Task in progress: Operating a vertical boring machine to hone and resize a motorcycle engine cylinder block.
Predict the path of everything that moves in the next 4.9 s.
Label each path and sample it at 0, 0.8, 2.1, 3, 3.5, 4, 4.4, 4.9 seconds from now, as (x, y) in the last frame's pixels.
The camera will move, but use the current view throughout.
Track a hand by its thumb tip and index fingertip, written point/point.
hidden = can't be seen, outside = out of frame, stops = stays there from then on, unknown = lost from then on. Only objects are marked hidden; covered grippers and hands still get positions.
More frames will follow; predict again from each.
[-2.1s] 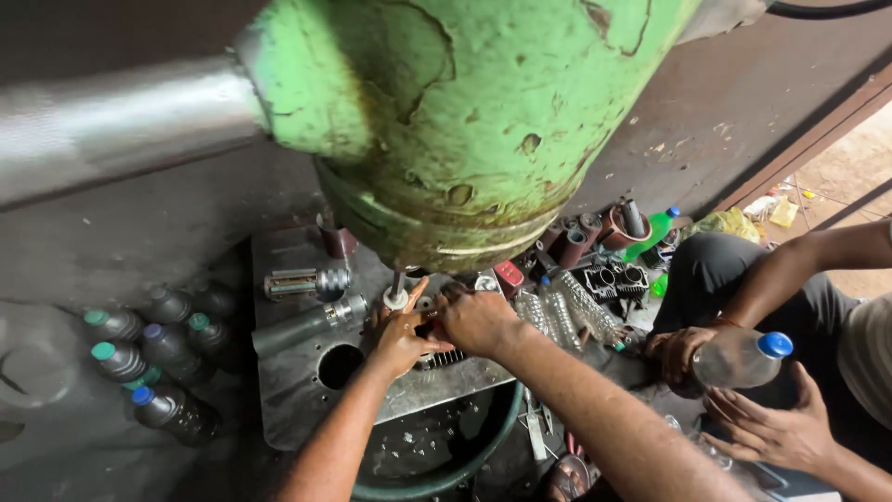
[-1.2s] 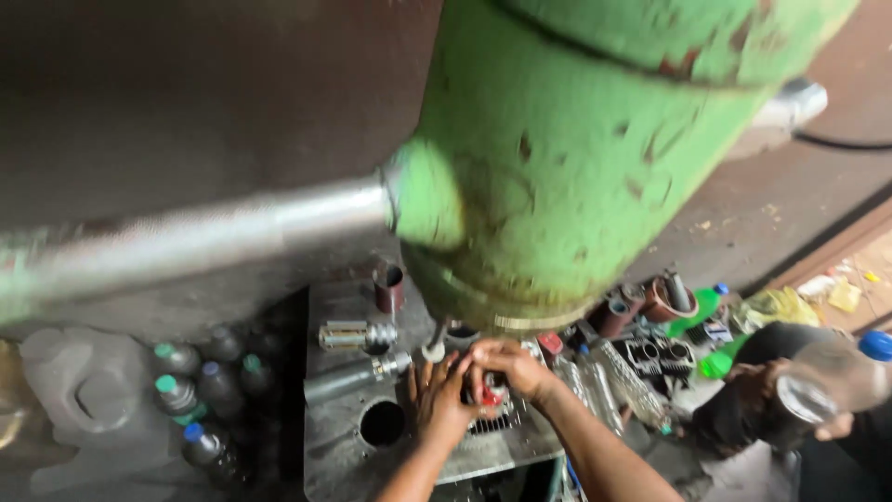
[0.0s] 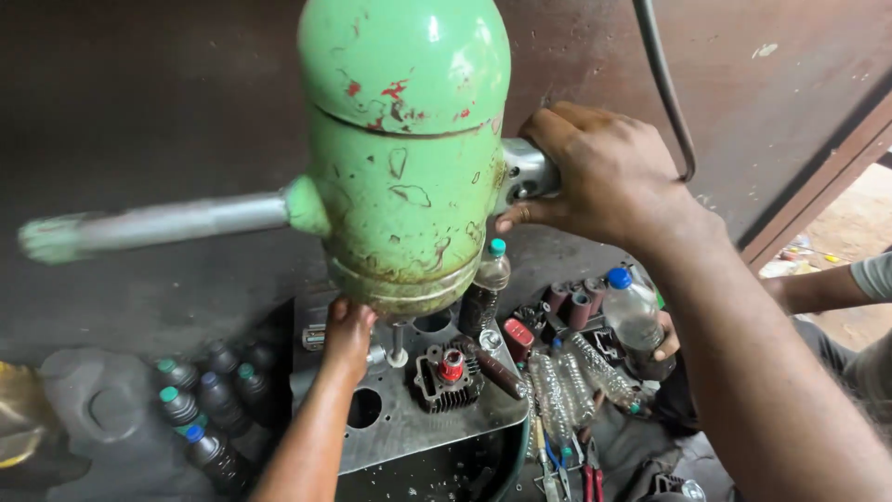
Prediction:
green two-handled honing drill: (404, 153) (442, 194) (455, 194) (452, 202) (451, 222) (455, 238) (457, 230) (455, 199)
left hand: (367, 303)/(376, 291) (454, 303)/(444, 280) (357, 244)/(338, 221) (356, 257)/(339, 235) (349, 263)/(340, 253) (358, 278)/(347, 272) (358, 274)/(344, 262) (348, 255)/(330, 245)
right hand: (506, 240)/(538, 153) (509, 266)/(572, 207) (561, 203)/(559, 179) (557, 208)/(554, 185) (558, 211)/(555, 199) (563, 238)/(554, 217) (563, 230)/(559, 220) (561, 196)/(552, 168)

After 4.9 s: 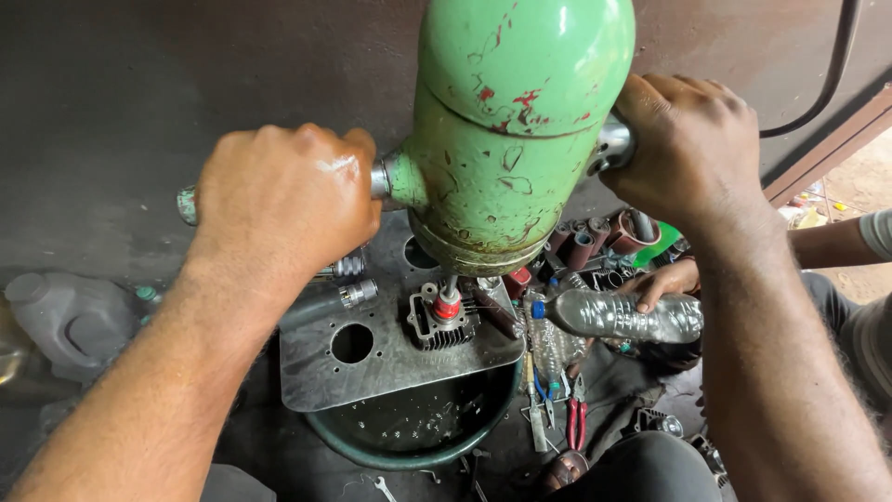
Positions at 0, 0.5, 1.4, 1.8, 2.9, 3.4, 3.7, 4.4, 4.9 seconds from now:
green two-handled honing drill: (510, 132) (519, 122) (496, 176) (502, 156) (496, 147) (513, 137) (516, 113) (509, 141) (528, 180)
left hand: (362, 191)/(341, 178) (366, 177)/(347, 152) (363, 202)/(350, 201) (352, 213)/(348, 218) (325, 167)/(323, 169) (356, 208)/(354, 209) (345, 191)/(341, 189) (353, 177)/(367, 138) (380, 208)/(377, 209)
right hand: (620, 138)/(616, 101) (629, 131)/(632, 107) (605, 199)/(603, 170) (603, 171)/(599, 133) (604, 170)/(617, 146) (568, 145)/(598, 119) (582, 145)/(607, 101) (649, 203)/(642, 173) (623, 198)/(631, 173)

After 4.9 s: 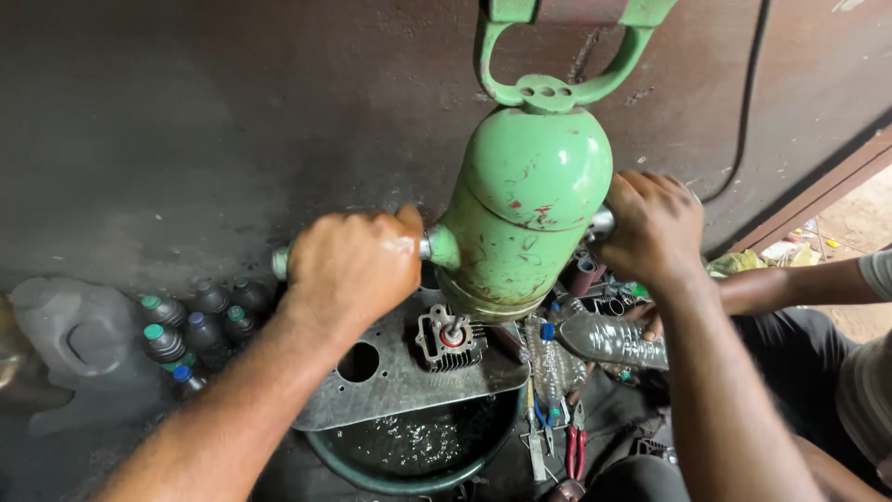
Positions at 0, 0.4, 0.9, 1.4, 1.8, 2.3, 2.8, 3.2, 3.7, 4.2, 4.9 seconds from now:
green two-handled honing drill: (523, 209) (529, 160) (525, 166) (496, 206) (512, 202) (506, 159) (480, 195) (505, 195) (524, 167) (522, 162) (508, 162)
left hand: (394, 231)/(390, 231) (403, 217)/(390, 205) (391, 210)/(380, 187) (379, 235)/(380, 204) (394, 255)/(390, 255) (378, 220)/(353, 205) (359, 223)/(360, 170) (379, 218)/(360, 224) (378, 221)/(370, 221) (385, 219)/(377, 216) (375, 206)/(370, 208)
right hand: (605, 227)/(612, 205) (611, 186)/(617, 156) (630, 194)/(628, 166) (589, 240)/(609, 213) (592, 214)/(591, 186) (617, 203)/(613, 170) (616, 224)/(603, 205) (580, 201)/(590, 189) (564, 222)/(578, 144) (569, 198)/(591, 135) (567, 188)/(589, 140)

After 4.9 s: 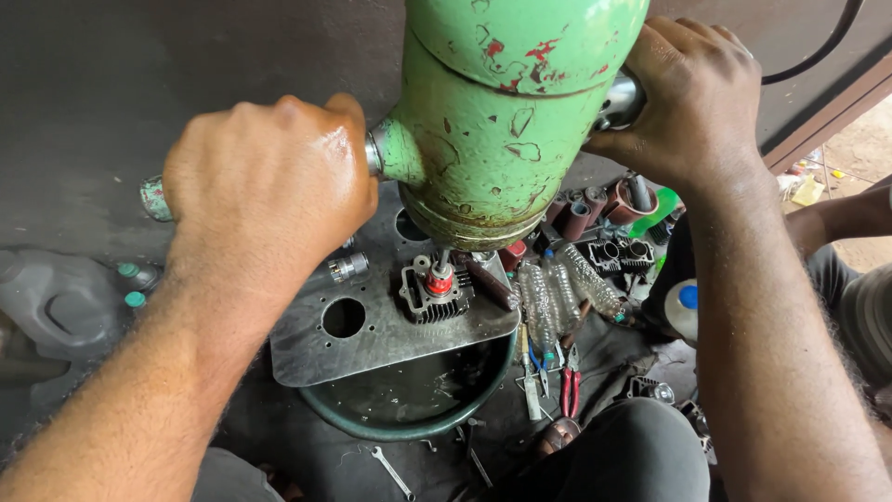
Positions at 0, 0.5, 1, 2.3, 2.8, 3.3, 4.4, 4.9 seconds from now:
green two-handled honing drill: (502, 98) (490, 110) (509, 112) (301, 126) stops
red-tipped abrasive honing mandrel: (440, 283) (440, 283) (440, 283) (467, 271) (341, 337) (288, 374) (304, 363) (304, 363)
teal-capped bottle of dark liquid: hidden hidden hidden (519, 177) (544, 196) (570, 216) (601, 371) (598, 361)
left hand: (328, 151)/(323, 154) (330, 91)/(340, 68) (365, 147)/(351, 114) (480, 303)/(455, 259) (331, 351)/(328, 334) (378, 318)/(364, 301) (419, 309)/(425, 312) (437, 315)/(429, 298)
right hand: (575, 122)/(606, 53) (577, 176)/(660, 131) (579, 225)/(653, 121) (504, 234)/(489, 207) (494, 213)/(510, 189) (545, 226)/(587, 186) (556, 349)/(553, 323) (556, 343)/(552, 313)

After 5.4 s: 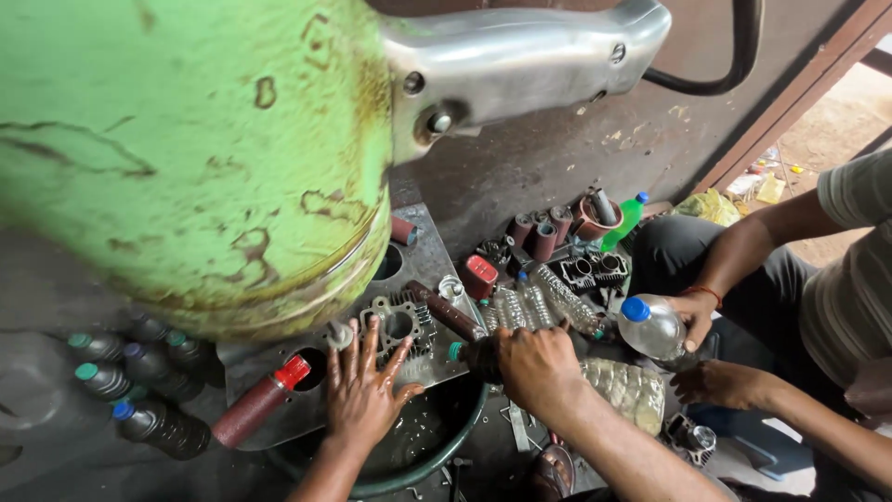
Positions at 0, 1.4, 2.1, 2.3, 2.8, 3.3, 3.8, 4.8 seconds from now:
teal-capped bottle of dark liquid: (571, 376) (614, 368) (558, 353) (556, 364) (567, 383) (589, 391) (568, 360) (498, 256)
small silver piston: (450, 287) hidden (389, 317) (390, 321) (389, 334) (391, 357) (392, 332) (397, 321)
left hand: (418, 384)/(402, 331) (454, 313)/(449, 286) (401, 339)/(399, 308) (400, 339)/(401, 308) (382, 313)/(390, 308) (413, 329)/(400, 331) (399, 331)/(393, 320) (403, 335)/(397, 299)
right hand: (517, 362)/(514, 342) (545, 354)/(547, 343) (504, 337)/(499, 321) (507, 341)/(505, 323) (508, 348)/(505, 331) (517, 352)/(516, 340) (511, 349)/(508, 320) (494, 297)/(531, 246)

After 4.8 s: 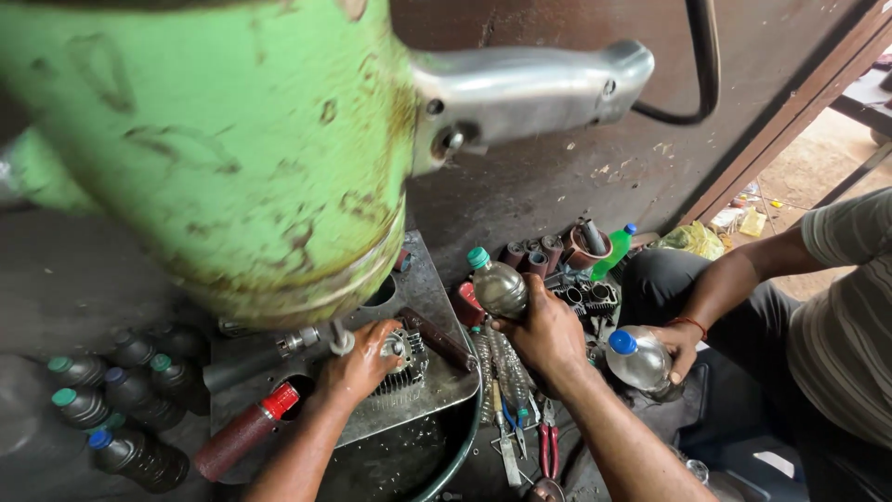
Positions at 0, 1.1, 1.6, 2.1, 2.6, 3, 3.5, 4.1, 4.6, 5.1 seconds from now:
teal-capped bottle of dark liquid: (505, 293) (420, 248) (421, 275) (421, 275) (421, 275) (421, 275) (421, 275) (421, 275) hidden hidden
dark brown abrasive honing mandrel: (440, 342) (440, 342) (440, 342) (440, 342) (440, 342) (431, 349) (378, 332) (337, 367) (385, 350) (376, 358)
finned engine cylinder block: (399, 361) (399, 361) (414, 363) (424, 366) (413, 372) (402, 378) stops
left hand: (399, 359)/(394, 323) (404, 365)/(399, 331) (399, 342)/(387, 300) (391, 333)/(380, 305) (386, 340)/(380, 325) (388, 357)/(372, 342) (387, 357)/(368, 341) (409, 377)/(397, 332) (433, 357)/(413, 329) (425, 365)/(409, 346)
right hand: (493, 324)/(530, 273) (419, 269)/(454, 228) (423, 353)/(431, 338) (413, 339)/(414, 315) (420, 332)/(428, 328) (459, 349)/(472, 318) (439, 340)/(457, 283) (421, 363)/(405, 333) (414, 294)/(396, 263) (379, 319)/(379, 284)

